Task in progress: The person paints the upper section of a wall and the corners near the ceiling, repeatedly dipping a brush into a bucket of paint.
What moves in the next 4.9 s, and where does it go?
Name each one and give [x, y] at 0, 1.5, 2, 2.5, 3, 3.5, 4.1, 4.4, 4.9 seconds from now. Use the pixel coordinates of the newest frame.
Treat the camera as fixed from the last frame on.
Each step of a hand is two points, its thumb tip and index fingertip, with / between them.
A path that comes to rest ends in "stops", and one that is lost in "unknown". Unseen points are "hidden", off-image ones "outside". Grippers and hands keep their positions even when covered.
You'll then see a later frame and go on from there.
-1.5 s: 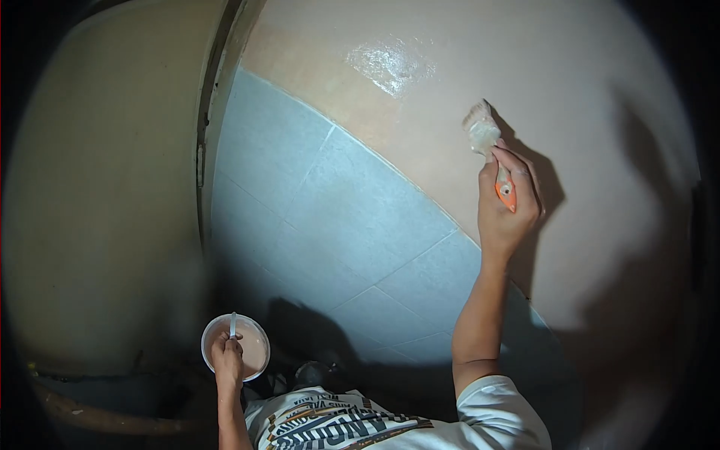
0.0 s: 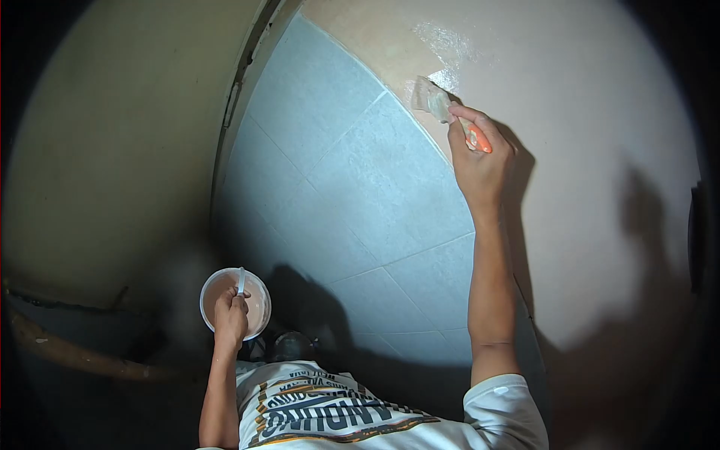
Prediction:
paintbrush with orange handle: [451, 114] [444, 123] [466, 134] [540, 121] [389, 21] outside [462, 78] outside [409, 23]
right hand: [453, 119]/[456, 111] [446, 132]/[447, 123] [468, 140]/[473, 130] [537, 124]/[541, 112] [398, 30]/[386, 17] outside [493, 90]/[480, 93] outside/[397, 0] [437, 32]/[425, 34]

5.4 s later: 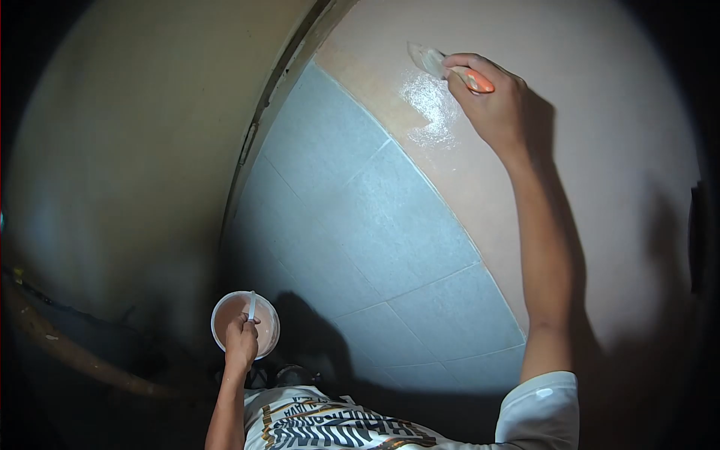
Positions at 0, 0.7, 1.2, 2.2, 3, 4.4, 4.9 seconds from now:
paintbrush with orange handle: [449, 69] [387, 16] [467, 77] [572, 182] [337, 57] [401, 67] [379, 72]
small white paint bucket: [245, 326] [236, 342] [245, 330] [248, 331] [245, 339] [248, 333] [248, 330]
right hand: [453, 73]/[452, 61] [382, 12]/[386, 10] [467, 79]/[469, 78] [574, 184]/[577, 180] [336, 59]/[337, 56] [401, 65]/[401, 59] [379, 65]/[381, 58]

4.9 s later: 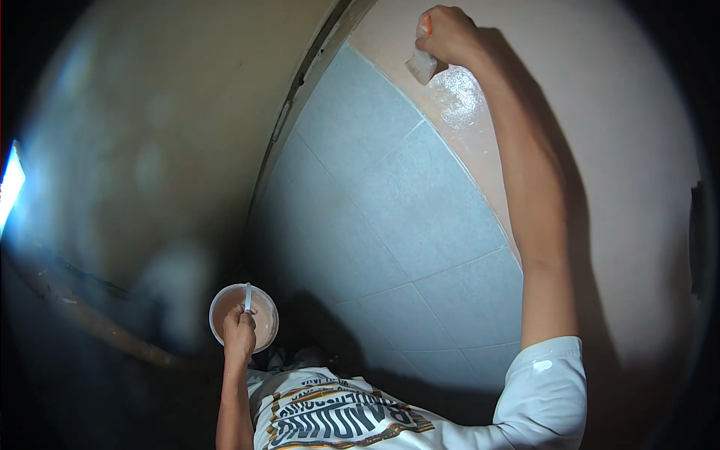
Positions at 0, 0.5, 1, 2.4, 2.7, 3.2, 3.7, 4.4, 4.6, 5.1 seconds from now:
paintbrush with orange handle: [424, 53] [389, 38] [378, 49] [410, 92] [353, 46] [364, 49] [354, 46] [352, 46] [357, 50] [356, 53]
right hand: [424, 43]/[427, 36] [401, 45]/[388, 40] [397, 52]/[394, 50] [416, 74]/[419, 78] [363, 43]/[366, 47] [381, 51]/[371, 50] [365, 46]/[359, 45] [367, 44]/[358, 44] [371, 50]/[365, 48] [370, 52]/[362, 55]

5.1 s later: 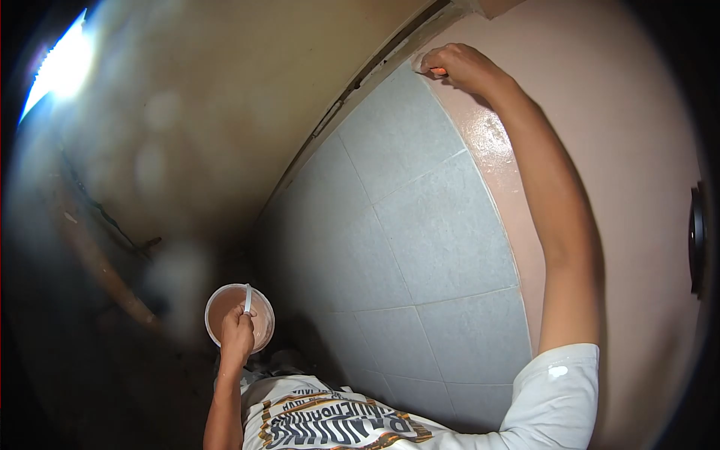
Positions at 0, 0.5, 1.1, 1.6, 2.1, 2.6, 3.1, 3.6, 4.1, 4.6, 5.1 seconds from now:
paintbrush with orange handle: [429, 67] [468, 35] [419, 63] [454, 86] [479, 91] [465, 53] [567, 153] [616, 58] [461, 36] [508, 11] [561, 21]
right hand: [443, 71]/[434, 72] [477, 44]/[468, 42] [419, 82]/[417, 83] [469, 86]/[467, 92] [502, 100]/[502, 104] [476, 63]/[490, 68] [578, 155]/[566, 148] [625, 52]/[633, 69] [458, 27]/[468, 28] [505, 3]/[512, 9] [564, 14]/[563, 13]

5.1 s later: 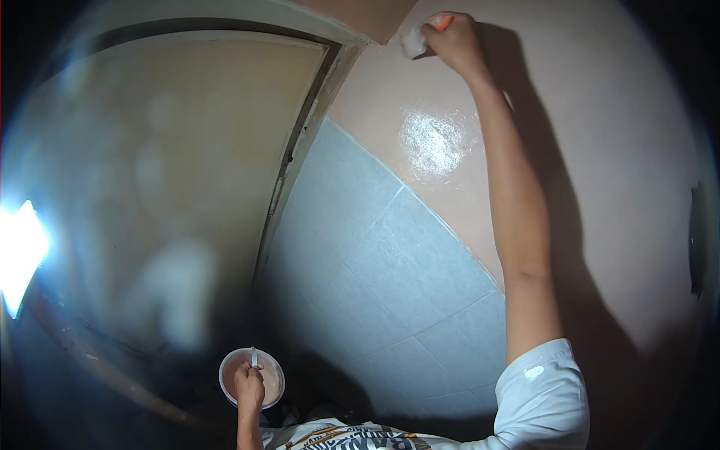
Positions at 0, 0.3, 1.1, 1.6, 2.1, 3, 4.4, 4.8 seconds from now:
paintbrush with orange handle: [425, 35] [384, 63] [405, 23] [377, 136] [481, 103] [453, 240] [535, 318] [453, 373]
right hand: [424, 27]/[426, 25] [383, 56]/[388, 54] [406, 20]/[404, 18] [388, 135]/[385, 138] [494, 94]/[494, 94] [449, 247]/[446, 246] [532, 325]/[537, 312] [450, 387]/[451, 388]

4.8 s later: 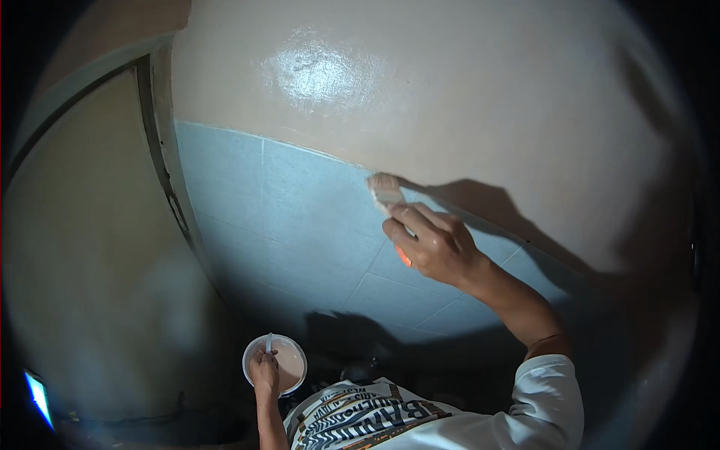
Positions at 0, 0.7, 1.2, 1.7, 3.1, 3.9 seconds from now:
paintbrush with orange handle: [395, 216] [349, 301] [384, 125] outside hidden hidden
small white paint bucket: [274, 365] [267, 360] [254, 376] [259, 368] [255, 367] [245, 363]
left hand: [267, 354]/[276, 354] [248, 358]/[259, 363] [238, 361]/[246, 366] [246, 350]/[254, 356] [243, 350]/[250, 358] [234, 355]/[238, 358]
right hand: [403, 228]/[403, 228] [349, 303]/[348, 299] [387, 131]/[381, 116] outside unknown

